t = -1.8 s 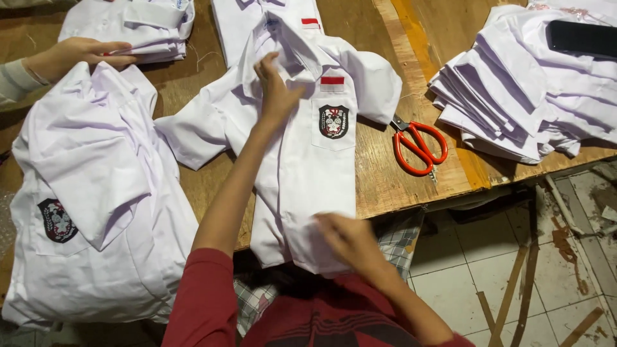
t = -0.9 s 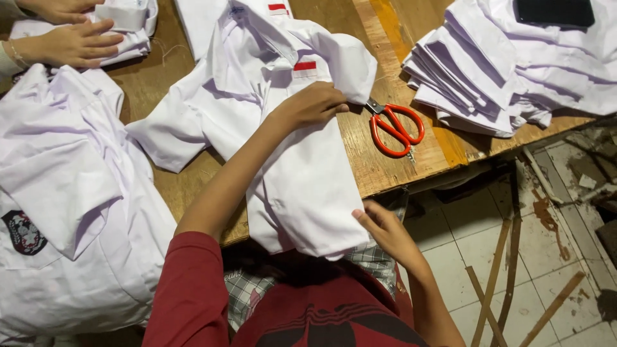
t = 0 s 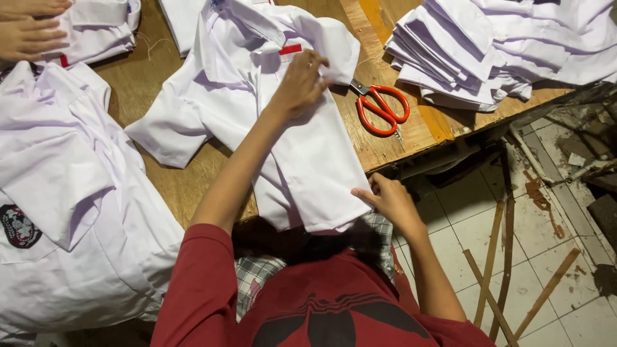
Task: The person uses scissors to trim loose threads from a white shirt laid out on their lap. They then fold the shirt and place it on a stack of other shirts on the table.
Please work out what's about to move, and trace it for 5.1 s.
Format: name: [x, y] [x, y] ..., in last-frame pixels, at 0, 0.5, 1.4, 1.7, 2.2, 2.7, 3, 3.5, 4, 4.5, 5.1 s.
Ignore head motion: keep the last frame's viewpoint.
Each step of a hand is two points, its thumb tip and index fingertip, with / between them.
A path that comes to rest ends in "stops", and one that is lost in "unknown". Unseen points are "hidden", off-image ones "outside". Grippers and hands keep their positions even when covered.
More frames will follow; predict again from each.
white short-sleeved shirt: [275, 118] [275, 121] [265, 125] [270, 128] [267, 128] [268, 129] [263, 127] [255, 119] [261, 123] [262, 120] [259, 117]
left hand: [325, 84]/[324, 71] [300, 87]/[292, 63] [292, 55]/[286, 23] [293, 63]/[283, 24] [302, 51]/[302, 34] [321, 74]/[310, 46] [315, 86]/[315, 60] [224, 111]/[224, 89] [155, 121]/[152, 132] [161, 157]/[150, 153] [162, 150]/[170, 159]
right hand: [353, 191]/[369, 192] [355, 55]/[358, 65] [360, 22]/[359, 14] [364, 42]/[365, 36] [344, 40]/[339, 35] [356, 54]/[352, 43] [336, 62]/[337, 49] [257, 111]/[241, 101] [179, 98]/[168, 83] [218, 85]/[213, 74] [197, 106]/[188, 95]

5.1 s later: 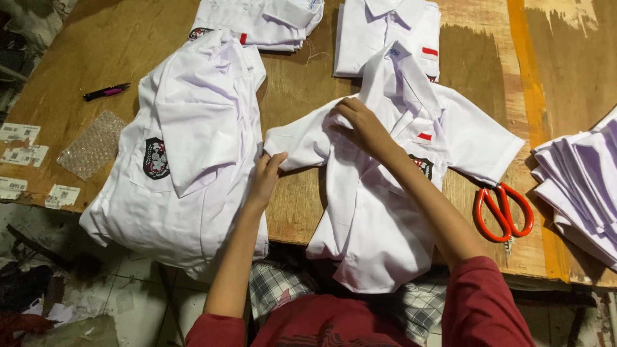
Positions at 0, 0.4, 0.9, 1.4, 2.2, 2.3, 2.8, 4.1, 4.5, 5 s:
white short-sleeved shirt: [381, 164] [377, 165] [377, 165] [379, 168] [379, 166] [380, 166] [379, 163] [389, 164] [388, 161] [393, 168]
left hand: [287, 153]/[283, 159] [294, 158]/[285, 134] [272, 146]/[275, 141] [277, 159]/[275, 149] [264, 146]/[269, 139] [264, 146]/[270, 145] [271, 121]/[264, 117] [290, 179]/[251, 151] [281, 144]/[273, 131] [312, 131]/[298, 131]
right hand: [331, 127]/[330, 116] [317, 135]/[317, 128] [327, 84]/[326, 85] [288, 148]/[284, 134] [298, 108]/[300, 108] [305, 87]/[301, 84] [337, 159]/[336, 131] [331, 212]/[348, 208] [338, 170]/[338, 163] [335, 113]/[342, 104]

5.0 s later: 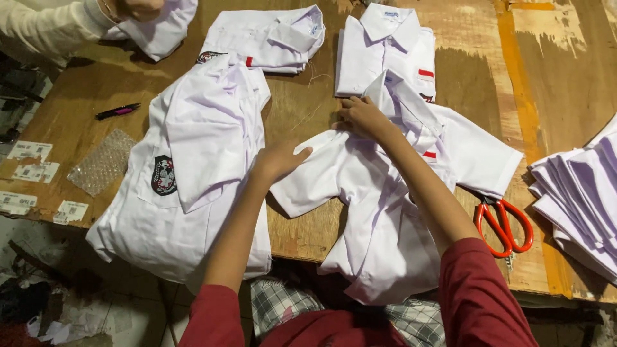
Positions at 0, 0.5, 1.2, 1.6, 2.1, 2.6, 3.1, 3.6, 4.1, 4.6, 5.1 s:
left hand: [313, 145]/[300, 145] [295, 129]/[285, 137] [336, 165]/[331, 135] [315, 147]/[316, 128] [310, 139]/[313, 120] [357, 174]/[367, 155] [348, 155]/[353, 143] [366, 119]/[368, 114] [380, 135]/[386, 122] [370, 121]/[365, 117] [363, 118]/[356, 114]
right hand: [335, 128]/[342, 120] [352, 107]/[355, 103] [340, 105]/[347, 109] [337, 118]/[336, 114] [359, 165]/[351, 148] [398, 196]/[398, 177] [412, 198]/[409, 180] [372, 151]/[382, 132] [386, 137]/[384, 122] [409, 136]/[401, 125] [425, 117]/[428, 120]

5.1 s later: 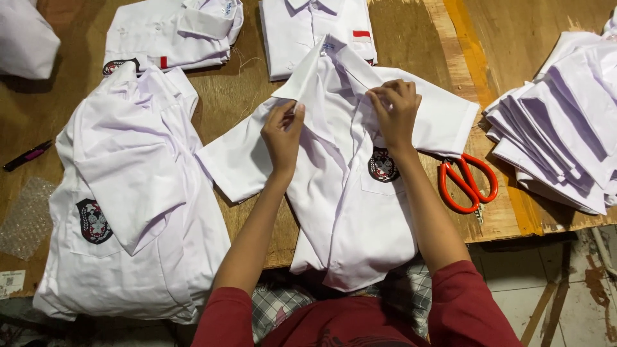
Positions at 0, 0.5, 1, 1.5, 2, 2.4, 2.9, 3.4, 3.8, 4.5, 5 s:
white short-sleeved shirt: [349, 162] [352, 165] [356, 165] [355, 165] [362, 166] [363, 162] [363, 162] [355, 169] [352, 165] [350, 174] [352, 175]
red-handled scissors: [463, 174] [463, 174] [463, 174] [463, 174] [463, 174] [463, 174] [463, 174] [463, 174] [463, 174] [456, 176] [472, 193]
left hand: [301, 107]/[294, 103] [331, 111]/[329, 101] [371, 100]/[368, 100] [384, 107]/[370, 110] [401, 67]/[392, 75] [408, 63]/[400, 74] [408, 53]/[399, 63] [396, 98]/[392, 102] [383, 106]/[380, 102] [398, 108]/[394, 108] [397, 103]/[394, 104]
right hand: [368, 89]/[373, 92] [372, 94]/[377, 93] [391, 107]/[391, 102] [388, 164]/[386, 179] [395, 165]/[389, 166] [427, 185]/[426, 184] [416, 218]/[413, 215] [377, 266]/[397, 284] [387, 279]/[389, 283] [447, 179]/[469, 164] [455, 207]/[482, 197]

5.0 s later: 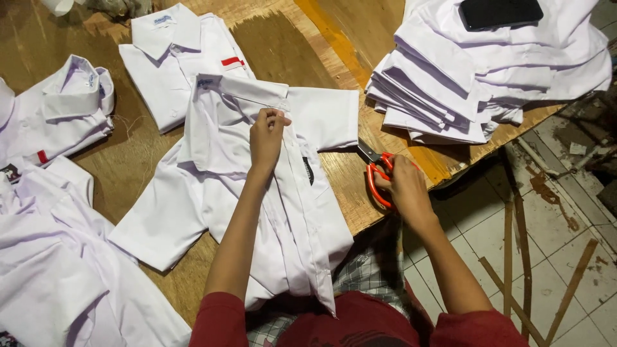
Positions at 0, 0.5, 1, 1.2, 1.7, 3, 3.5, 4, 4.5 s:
red-handled scissors: [380, 166] [373, 145] [339, 113] [336, 112] [336, 113] [349, 131] [353, 140] stops
right hand: [371, 183]/[390, 166] [368, 158]/[380, 139] [344, 130]/[348, 104] [336, 125]/[345, 103] [337, 126]/[343, 105] [362, 149]/[356, 123] [367, 157]/[365, 132] [357, 158]/[358, 138] [367, 157]/[364, 140]

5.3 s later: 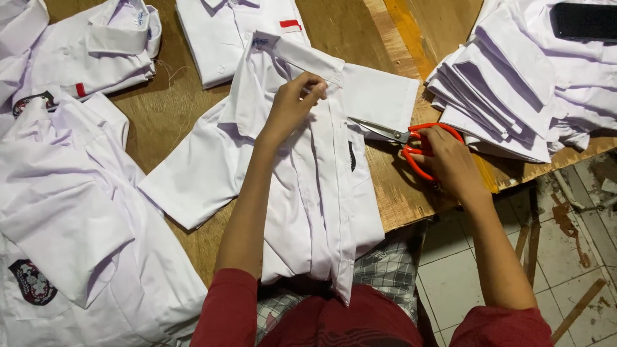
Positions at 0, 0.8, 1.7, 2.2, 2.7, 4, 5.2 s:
red-handled scissors: [408, 141] [406, 144] [401, 152] [401, 152] [400, 153] [393, 141] [403, 138]
left hand: [327, 86]/[327, 85] [355, 162]/[362, 151] [291, 158]/[289, 155] [298, 152]/[295, 150] [356, 180]/[353, 175] [405, 250]/[408, 218] [332, 127]/[327, 124]
right hand: [411, 158]/[418, 134] [411, 163]/[415, 137] [402, 170]/[407, 145] [399, 172]/[405, 148] [397, 171]/[403, 147] [395, 160]/[401, 134] [402, 154]/[413, 129]

